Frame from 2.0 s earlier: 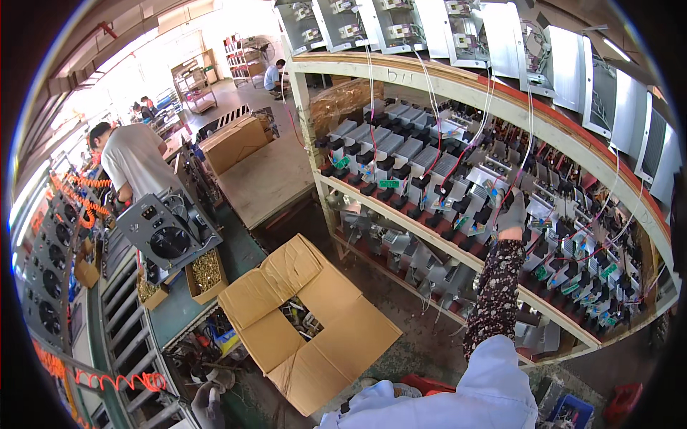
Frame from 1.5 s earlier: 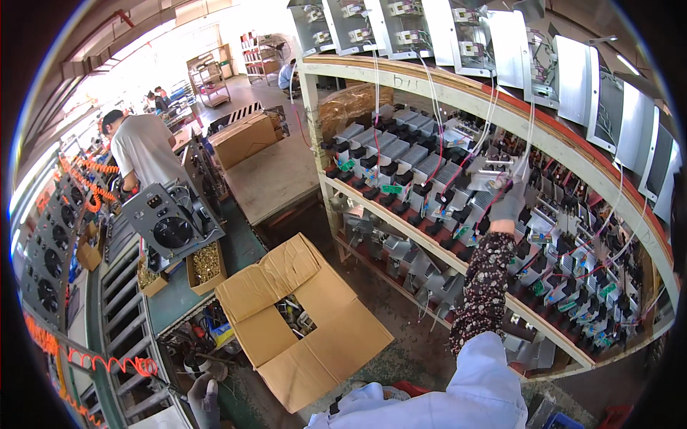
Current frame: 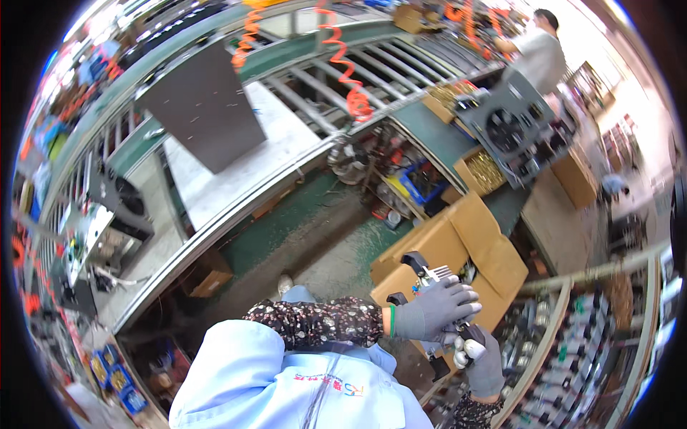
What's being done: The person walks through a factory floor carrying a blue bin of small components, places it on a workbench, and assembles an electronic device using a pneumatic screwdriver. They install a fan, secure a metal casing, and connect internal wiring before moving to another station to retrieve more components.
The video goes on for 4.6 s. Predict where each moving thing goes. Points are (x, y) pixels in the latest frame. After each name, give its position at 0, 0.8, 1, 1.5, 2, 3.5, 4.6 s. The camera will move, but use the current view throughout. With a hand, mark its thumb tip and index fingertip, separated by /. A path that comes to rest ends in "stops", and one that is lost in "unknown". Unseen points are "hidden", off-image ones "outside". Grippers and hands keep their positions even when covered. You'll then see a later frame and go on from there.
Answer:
finned aluminium heatsink module with black feet: (432, 300) (180, 190) (175, 188) (197, 165) (211, 160) hidden hidden
left hand: (451, 336)/(479, 309) (169, 185)/(163, 182) (159, 183)/(159, 187) (180, 163)/(176, 171) (196, 162)/(194, 169) (183, 363)/(183, 360) (145, 397)/(143, 396)
right hand: (470, 342)/(462, 333) (278, 149)/(279, 156) (304, 172)/(302, 181) (292, 193)/(294, 196) (288, 193)/(299, 196) (119, 363)/(116, 365) (113, 374)/(112, 376)

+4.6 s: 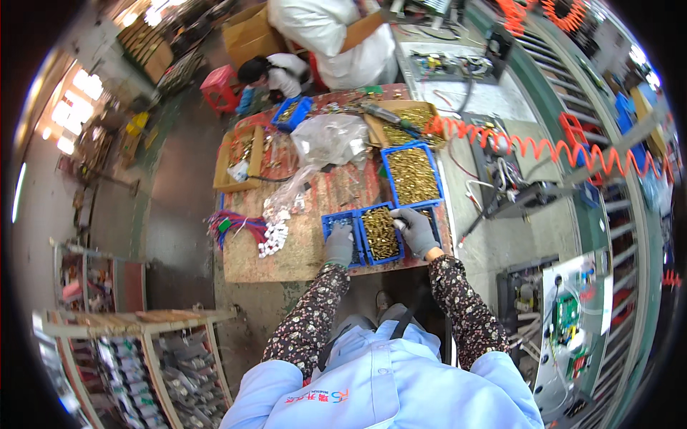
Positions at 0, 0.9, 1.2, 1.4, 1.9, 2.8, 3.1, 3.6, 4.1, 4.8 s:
finned aluminium heatsink module with black feet: hidden outside outside outside outside outside outside outside (517, 426) (518, 412)
left hand: (348, 234)/(350, 229) (397, 284)/(398, 281) (453, 418)/(455, 417) outside outside outside outside outside outside/(536, 427) (554, 413)/(545, 411)
right hand: (395, 223)/(392, 215) outside outside outside outside outside outside outside outside outside

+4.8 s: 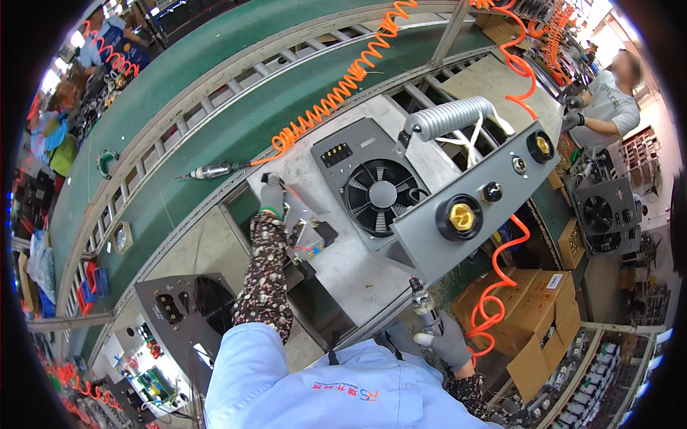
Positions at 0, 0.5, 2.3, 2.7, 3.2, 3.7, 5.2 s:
finned aluminium heatsink module with black feet: (302, 223) (363, 171) (390, 193) (385, 191) (383, 188) (387, 190) (397, 192)
pneumatic screwdriver with orange coiled hose: (426, 312) (433, 312) (437, 317) (435, 321) (428, 306) (443, 308) (435, 303)
left hand: (271, 172)/(279, 186) (301, 131)/(324, 138) (352, 145)/(364, 156) (349, 143)/(362, 156) (341, 140)/(358, 151) (346, 144)/(361, 156) (358, 145)/(368, 154)
right hand: (415, 339)/(425, 321) (424, 342)/(433, 321) (424, 340)/(436, 319) (421, 341)/(430, 313) (417, 333)/(427, 305) (430, 335)/(445, 302) (425, 329)/(436, 305)

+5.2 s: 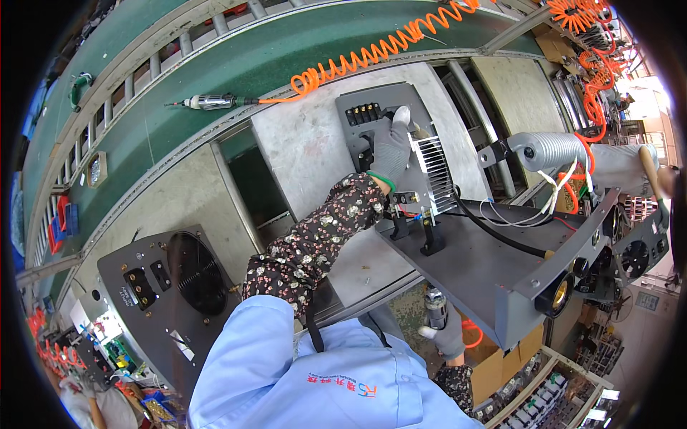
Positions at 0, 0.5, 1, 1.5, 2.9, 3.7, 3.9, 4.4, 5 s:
finned aluminium heatsink module with black feet: (425, 178) (417, 174) (414, 174) (414, 174) (383, 190) (365, 186) (360, 161) hidden hidden
pneumatic screwdriver with orange coiled hose: (436, 309) (433, 302) (432, 301) (433, 300) (412, 323) (393, 334) (396, 329) (395, 327) (378, 346)
left hand: (404, 115)/(409, 128) (385, 121)/(384, 119) (365, 283)/(366, 276) (368, 279)/(370, 275) (389, 268)/(394, 262) (362, 289)/(379, 274) (367, 285)/(376, 270) (366, 279)/(362, 267) (339, 272)/(342, 262)
right hand: (418, 331)/(433, 307) (412, 324)/(427, 304) (411, 322)/(426, 304) (412, 323)/(427, 304) (394, 343)/(406, 316) (379, 358)/(387, 331) (379, 358)/(391, 327) (379, 358)/(396, 337) (365, 369)/(381, 353)

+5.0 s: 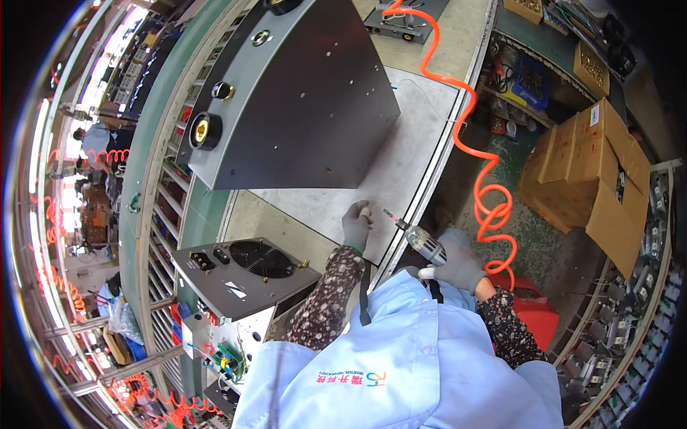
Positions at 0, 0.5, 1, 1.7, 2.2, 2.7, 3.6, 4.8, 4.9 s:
pneumatic screwdriver with orange coiled hose: (425, 245) (414, 241) (406, 230) (396, 219) stops
left hand: (369, 209)/(369, 202) (363, 202)/(367, 194) (314, 185)/(317, 180) (334, 184)/(334, 163) (335, 177)/(334, 158) (334, 177)/(333, 159) (329, 177)/(330, 161) (323, 181)/(322, 170) (323, 181)/(322, 170)
right hand: (422, 275)/(440, 254) (410, 272)/(421, 252) (404, 259)/(414, 241) (393, 247)/(405, 234) stops

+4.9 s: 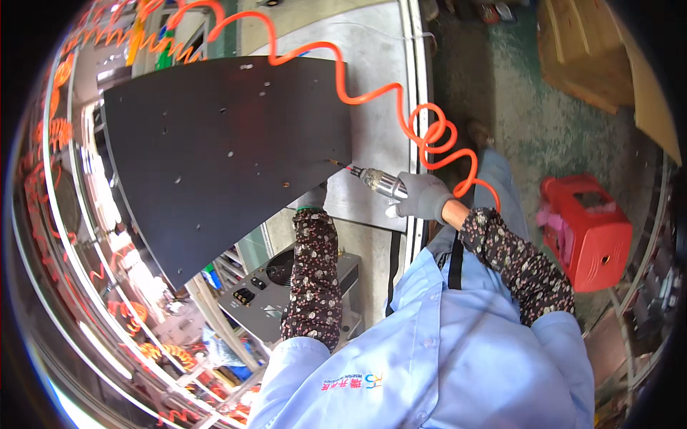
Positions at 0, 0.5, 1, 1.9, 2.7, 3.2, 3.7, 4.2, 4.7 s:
pneumatic screwdriver with orange coiled hose: (384, 183) (408, 170) (423, 165) (468, 136) (436, 152) (428, 152) (420, 152) (412, 153) (413, 144)
left hand: (320, 168)/(314, 159) (341, 149)/(340, 144) (339, 137)/(346, 135) (334, 139)/(340, 136) (340, 138)/(347, 134) (334, 140)/(341, 136) (340, 137)/(347, 135) (353, 170)/(350, 166) (415, 200)/(412, 191)
right hand: (392, 214)/(404, 190) (415, 200)/(422, 175) (426, 198)/(432, 167) (469, 155)/(456, 115) (440, 184)/(432, 144) unknown

